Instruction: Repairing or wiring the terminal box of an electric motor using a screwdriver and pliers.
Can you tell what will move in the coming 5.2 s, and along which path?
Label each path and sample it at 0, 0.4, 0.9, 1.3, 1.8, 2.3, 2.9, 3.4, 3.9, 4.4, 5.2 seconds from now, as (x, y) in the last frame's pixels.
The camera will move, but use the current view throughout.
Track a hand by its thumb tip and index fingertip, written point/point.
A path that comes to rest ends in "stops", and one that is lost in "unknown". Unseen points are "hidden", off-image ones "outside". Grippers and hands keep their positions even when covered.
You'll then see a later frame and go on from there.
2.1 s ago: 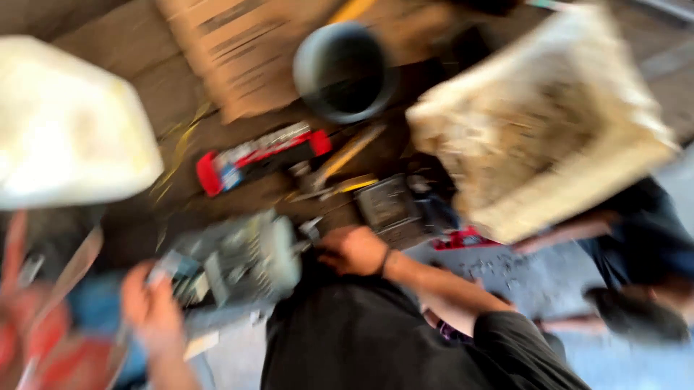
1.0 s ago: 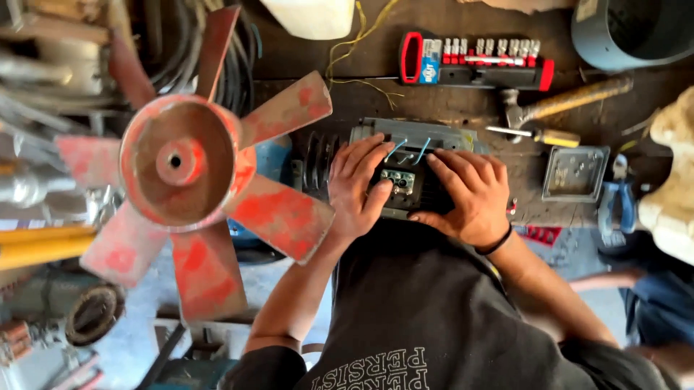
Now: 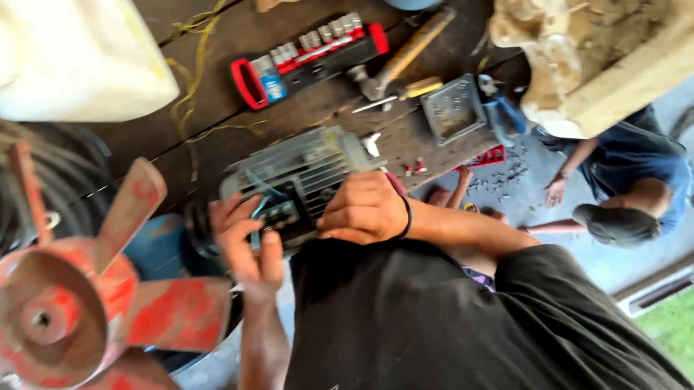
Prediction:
blue-handled cutting pliers: (496, 103) (490, 99) (516, 105) (427, 130) (330, 153) (333, 153) (315, 160) (325, 160) (321, 165) (403, 54) (323, 101)
blue motor lead wire: (258, 180) (258, 180) (268, 196) (268, 196) (273, 194) (266, 196) (270, 201) (276, 206) (282, 209) (271, 206) (252, 201)
blue motor lead wire: (258, 208) (258, 208) (258, 208) (258, 208) (258, 208) (258, 208) (258, 208) (258, 208) (258, 208) (258, 208) (253, 179)
left hand: (267, 231)/(262, 228) (283, 196)/(244, 172) (276, 189)/(280, 187) (278, 196)/(278, 190) (279, 196)/(275, 189) (277, 197)/(273, 188) (279, 200)/(272, 204) (281, 203)/(278, 205) (282, 203)/(284, 208) (281, 203)/(282, 204) (255, 193)/(248, 182)
right hand: (323, 232)/(319, 224) (486, 116)/(497, 81) (506, 128)/(517, 106) (423, 158)/(416, 134) (343, 166)/(294, 133) (324, 153)/(302, 141) (282, 154)/(267, 137) (290, 171)/(289, 157) (270, 204)/(283, 166) (373, 94)/(369, 61) (307, 137)/(274, 115)

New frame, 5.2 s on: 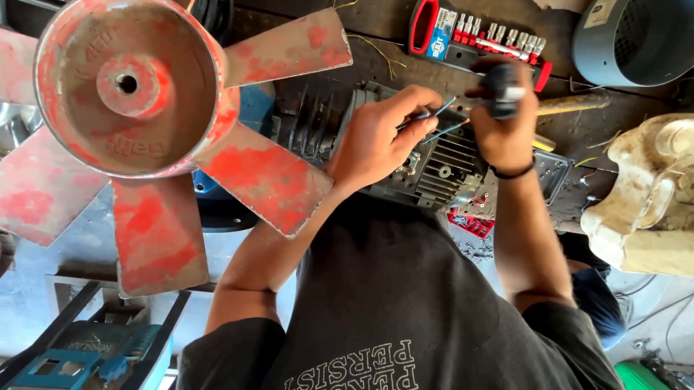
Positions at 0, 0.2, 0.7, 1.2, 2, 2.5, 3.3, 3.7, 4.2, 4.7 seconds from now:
blue-handled cutting pliers: (502, 91) (467, 100) (462, 104) (467, 102) (463, 103) (465, 104) (498, 146) (442, 161) (452, 156) (450, 155)
blue motor lead wire: (447, 131) (447, 131) (447, 131) (447, 131) (447, 131) (447, 131) (447, 131) (428, 133) (431, 132) (425, 131)
blue motor lead wire: (438, 110) (436, 109) (437, 116) (442, 115) (433, 106) (441, 114) (425, 128) (408, 124) (409, 124) (406, 133)
left hand: (432, 124)/(435, 110) (431, 118)/(433, 115) (433, 120)/(443, 116) (435, 121)/(447, 112) (427, 118)/(437, 101) (434, 123)/(443, 115) (410, 135)/(421, 117) (405, 129)/(412, 122) (412, 132)/(420, 126) (410, 139)/(413, 129)
right hand: (479, 110)/(483, 70) (462, 105)/(452, 73) (453, 102)/(451, 71) (457, 97)/(457, 67) (442, 97)/(453, 67) (450, 96)/(456, 66) (466, 137)/(472, 123) (422, 137)/(433, 128) stops

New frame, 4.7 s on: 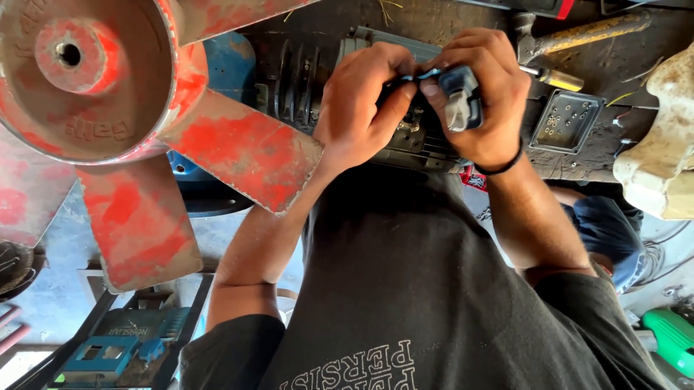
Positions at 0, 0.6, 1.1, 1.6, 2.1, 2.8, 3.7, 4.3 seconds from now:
blue-handled cutting pliers: (461, 100) (494, 83) (470, 68) (475, 69) (481, 69) stops
blue motor lead wire: (428, 74) (443, 79) stops
blue motor lead wire: (406, 79) (433, 75) (426, 75) (433, 75) (420, 73) (430, 73) (423, 63) (443, 72)
left hand: (410, 86)/(413, 73) (438, 85)/(445, 69) (426, 85)/(437, 66) (438, 87)/(436, 84) (431, 84)/(454, 48) (432, 77)/(440, 71) (429, 64)/(451, 40) (447, 79)/(447, 71)
right hand: (425, 78)/(437, 65) (496, 97)/(510, 27) (485, 85)/outside (495, 75)/outside (488, 78)/(498, 35) (490, 88)/(504, 40) unknown

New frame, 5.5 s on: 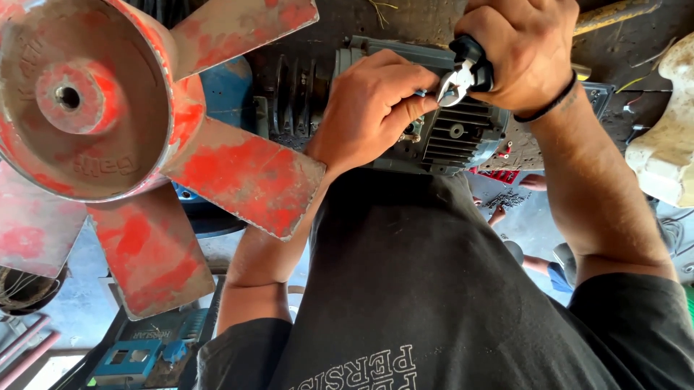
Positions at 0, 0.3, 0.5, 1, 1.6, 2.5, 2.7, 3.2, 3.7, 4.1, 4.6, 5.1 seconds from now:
blue-handled cutting pliers: (466, 71) (461, 70) (463, 70) (477, 23) (450, 52) (450, 57) (446, 57) (449, 60) outside (460, 35) (446, 40) (441, 45)
blue motor lead wire: (423, 93) (426, 93) (428, 97) (416, 87) (420, 70) (420, 77) (416, 75) (415, 80) (408, 89) (408, 83) (418, 68) (420, 70)
left hand: (437, 99)/(434, 88) (436, 94)/(434, 92) (433, 95)/(436, 98) (422, 91)/(425, 83) (426, 81)/(420, 80) (428, 86)/(419, 77) (425, 86)/(421, 81) (428, 91)/(424, 81) (422, 94)/(426, 88) (411, 91)/(420, 70) (416, 78)/(412, 80) (415, 78)/(408, 87)
right hand: (445, 40)/(465, 35) (429, 96)/(448, 46) (455, 67)/(468, 39) (484, 42)/outside (416, 60)/(419, 10) (422, 54)/(437, 38) (405, 65)/(423, 20) (420, 46)/(442, 34) outside/(543, 1) (462, 44)/(435, 15) (430, 35)/(420, 4) (398, 66)/(422, 14)

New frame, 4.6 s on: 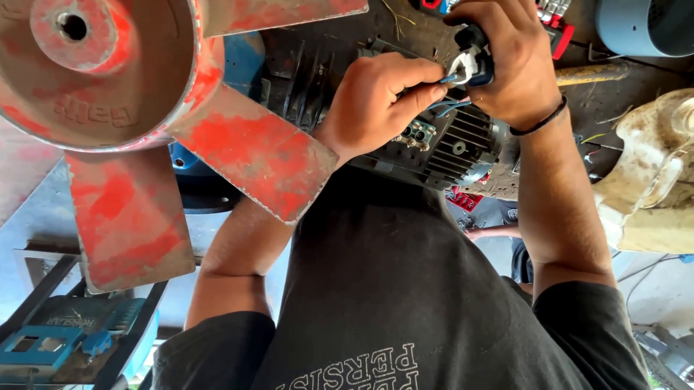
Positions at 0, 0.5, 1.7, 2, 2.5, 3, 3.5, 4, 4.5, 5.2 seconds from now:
blue-handled cutting pliers: (471, 61) (472, 63) (467, 70) (453, 70) (460, 52) (528, 7) (525, 67) (537, 109) stops
blue motor lead wire: (448, 79) (449, 82) (440, 89) (443, 85) (445, 79) (439, 85) (449, 85) (445, 99) (442, 113) (451, 112)
left hand: (444, 88)/(439, 90) (443, 88)/(433, 96) (442, 93)/(442, 90) (442, 85)/(434, 93) (440, 87)/(440, 90) (436, 92)/(435, 96) (441, 91)/(449, 77) (439, 92)/(439, 86) (442, 114)/(444, 108) (449, 107)/(446, 115)
right hand: (456, 53)/(455, 22) (427, 74)/(455, 31) (443, 94)/(465, 49) (414, 84)/(442, 59) (430, 65)/(445, 52) (477, 45)/(483, 31) (524, 84)/(549, 45) (561, 123)/(569, 106) (460, 110)/(475, 122) (461, 132)/(473, 121)

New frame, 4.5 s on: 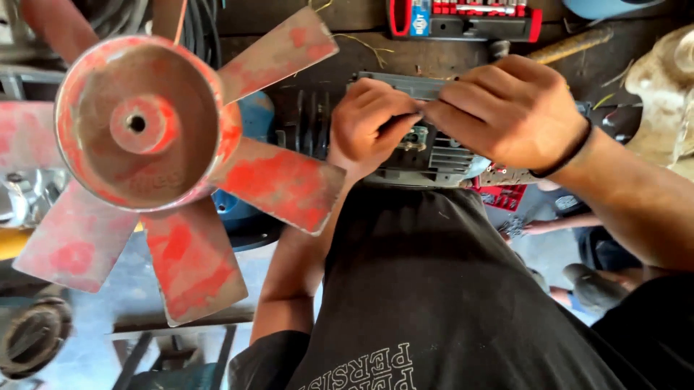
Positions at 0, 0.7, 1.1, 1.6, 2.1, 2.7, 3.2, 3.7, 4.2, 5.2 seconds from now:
blue motor lead wire: (419, 110) (426, 107) (428, 110) (429, 114) (431, 114) (426, 117) (427, 108) (436, 110) (432, 116) (430, 117)
red crimp ring terminal: hidden hidden hidden hidden hidden hidden (507, 160) (490, 149) (460, 128) (442, 124)
left hand: (419, 111)/(419, 106) (423, 104)/(422, 111) (425, 104)/(423, 111) (426, 105)/(422, 111) (425, 105)/(430, 109) (430, 114)/(426, 109) (432, 106)/(420, 105) (434, 104)/(431, 101) (430, 113)/(432, 106) (429, 109)/(429, 110)
right hand: (425, 101)/(442, 107) (444, 123)/(451, 111) (434, 118)/(442, 130) (426, 120)/(442, 115) (441, 120)/(439, 115) (541, 125)/(523, 143) (511, 162)/(516, 164) (528, 146)/(528, 128) (471, 132)/(470, 133) (446, 131)/(453, 130)

